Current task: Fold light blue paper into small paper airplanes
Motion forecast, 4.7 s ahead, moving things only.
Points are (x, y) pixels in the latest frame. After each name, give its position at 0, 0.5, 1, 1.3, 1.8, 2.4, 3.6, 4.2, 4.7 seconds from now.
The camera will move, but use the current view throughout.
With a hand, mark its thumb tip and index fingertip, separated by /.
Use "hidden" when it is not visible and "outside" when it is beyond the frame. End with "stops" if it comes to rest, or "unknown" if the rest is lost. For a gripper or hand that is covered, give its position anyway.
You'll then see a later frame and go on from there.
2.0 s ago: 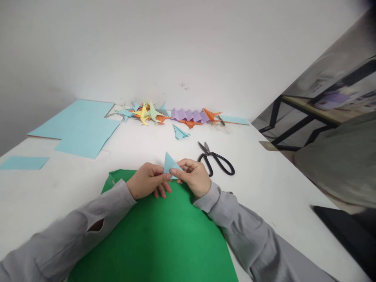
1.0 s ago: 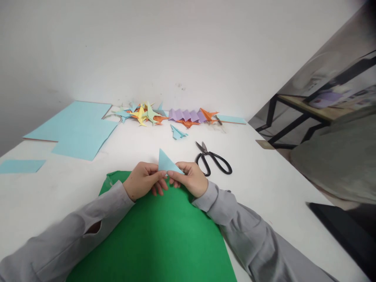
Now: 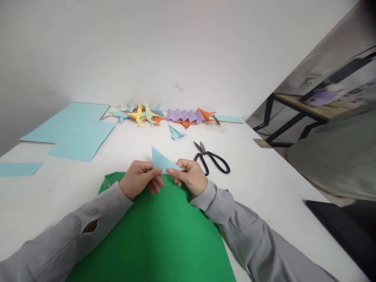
left hand: (166, 169)/(163, 177) (165, 169)/(162, 176) (165, 169)/(162, 177) (168, 174)/(165, 182) (164, 178)/(160, 184) (161, 175)/(158, 180) (169, 177)/(162, 184) (166, 170)/(159, 178) (169, 175)/(165, 185)
right hand: (165, 172)/(176, 175) (169, 169)/(179, 176) (177, 157)/(177, 172) (165, 172)/(169, 181) (163, 175)/(166, 181) (168, 172)/(173, 180) (163, 176)/(169, 180) (170, 164)/(171, 175) (164, 172)/(169, 177)

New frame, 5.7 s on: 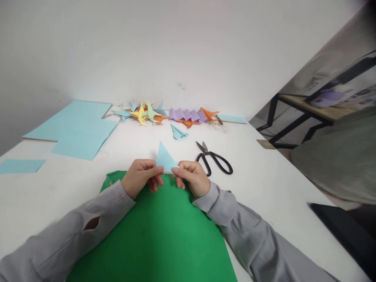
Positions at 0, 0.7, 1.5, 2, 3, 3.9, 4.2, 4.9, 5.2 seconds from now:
folded light blue paper: (165, 161) (173, 172) (170, 167) (169, 165) (161, 159) (165, 164) (164, 173) (163, 180) (168, 164)
left hand: (166, 168)/(162, 176) (172, 177)/(166, 186) (172, 179)/(164, 185) (169, 171)/(166, 184) (165, 165)/(158, 174) (166, 166)/(157, 182) (163, 164)/(151, 179) (159, 159)/(149, 176) (169, 174)/(163, 175)
right hand: (171, 167)/(176, 178) (168, 169)/(172, 177) (164, 180)/(165, 182) (163, 177)/(172, 180) (168, 168)/(181, 178) (165, 175)/(172, 181) (164, 182)/(173, 186) (163, 180)/(170, 186) (168, 169)/(172, 176)

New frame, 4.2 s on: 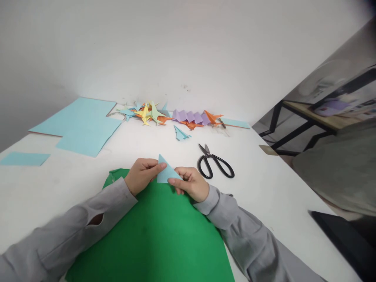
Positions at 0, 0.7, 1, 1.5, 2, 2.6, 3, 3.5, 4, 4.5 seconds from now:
folded light blue paper: (167, 172) (166, 180) (171, 164) (171, 166) (170, 164) (170, 166) (172, 169) stops
left hand: (167, 164)/(154, 178) (163, 158)/(153, 175) (172, 174)/(166, 175) (171, 168)/(168, 162) (176, 181)/(174, 163) (175, 180)/(174, 163) (176, 184)/(178, 172) (175, 182)/(177, 173) (175, 177)/(177, 170) (174, 175)/(176, 168)
right hand: (167, 181)/(176, 186) (166, 179)/(172, 186) (171, 169)/(175, 176) (174, 168)/(171, 169) (170, 170)/(174, 174) (173, 167)/(175, 174) (178, 163)/(177, 172) (178, 163)/(177, 173) stops

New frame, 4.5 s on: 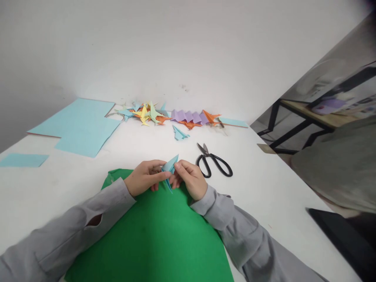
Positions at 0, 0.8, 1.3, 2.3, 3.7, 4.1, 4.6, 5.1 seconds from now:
folded light blue paper: (169, 168) (165, 170) (166, 170) (174, 174) (164, 164) (166, 174) (169, 178) (171, 179)
left hand: (172, 174)/(174, 168) (167, 177)/(171, 170) (168, 176)/(171, 165) (168, 165)/(168, 156) (169, 165)/(165, 169) (170, 175)/(168, 179) (171, 173)/(168, 182) (170, 171)/(166, 181)
right hand: (175, 163)/(174, 175) (171, 168)/(174, 175) (167, 173)/(171, 177) (174, 174)/(174, 178) (175, 167)/(168, 160) (166, 167)/(167, 169) (169, 166)/(169, 170) (168, 163)/(169, 168)

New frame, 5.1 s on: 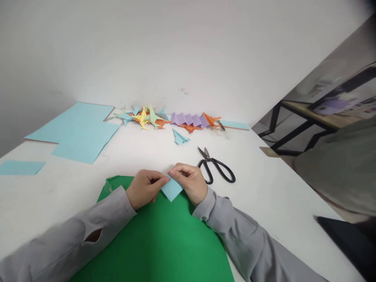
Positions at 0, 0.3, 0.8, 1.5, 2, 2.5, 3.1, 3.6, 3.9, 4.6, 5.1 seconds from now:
folded light blue paper: (172, 187) (170, 185) (168, 182) (166, 186) (166, 187) (164, 183) (164, 185) (165, 180) (165, 177) (169, 176) (170, 180)
left hand: (170, 179)/(167, 190) (171, 182)/(165, 186) (166, 172)/(165, 173) (170, 176)/(166, 177) (168, 174)/(164, 177) (164, 169)/(160, 173) (167, 172)/(161, 175) (168, 174)/(160, 182) (171, 181)/(164, 182) (171, 179)/(165, 190) (170, 183)/(164, 194)
right hand: (168, 171)/(169, 176) (169, 171)/(170, 176) (166, 174)/(169, 179) (161, 182)/(165, 185) (166, 175)/(167, 184) (177, 163)/(175, 183) (169, 169)/(173, 183) (167, 172)/(171, 177) (170, 169)/(174, 176) (173, 166)/(173, 175) (170, 173)/(168, 176)

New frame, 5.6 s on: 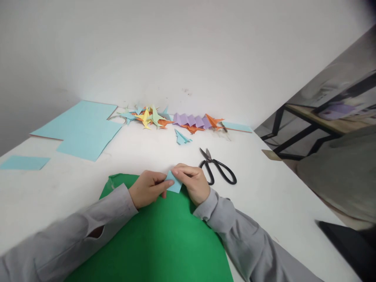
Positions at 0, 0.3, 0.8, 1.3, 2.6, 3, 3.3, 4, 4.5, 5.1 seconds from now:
folded light blue paper: (173, 182) (173, 181) (173, 183) (171, 178) (168, 176) (166, 174) (167, 174) (171, 167) (172, 166) (170, 170)
left hand: (173, 183)/(165, 196) (174, 184)/(164, 196) (172, 184)/(161, 194) (169, 180)/(163, 193) (169, 172)/(159, 187) (167, 175)/(169, 174) (166, 176)/(171, 174) (166, 176)/(170, 175) (167, 179)/(159, 173) (170, 174)/(166, 176)
right hand: (172, 171)/(170, 177) (172, 170)/(170, 177) (171, 172)/(171, 180) (170, 172)/(174, 175) (169, 175)/(172, 177) (168, 174)/(168, 175) (170, 171)/(166, 170) (182, 161)/(176, 172) (174, 167)/(175, 173) (168, 175)/(175, 177)

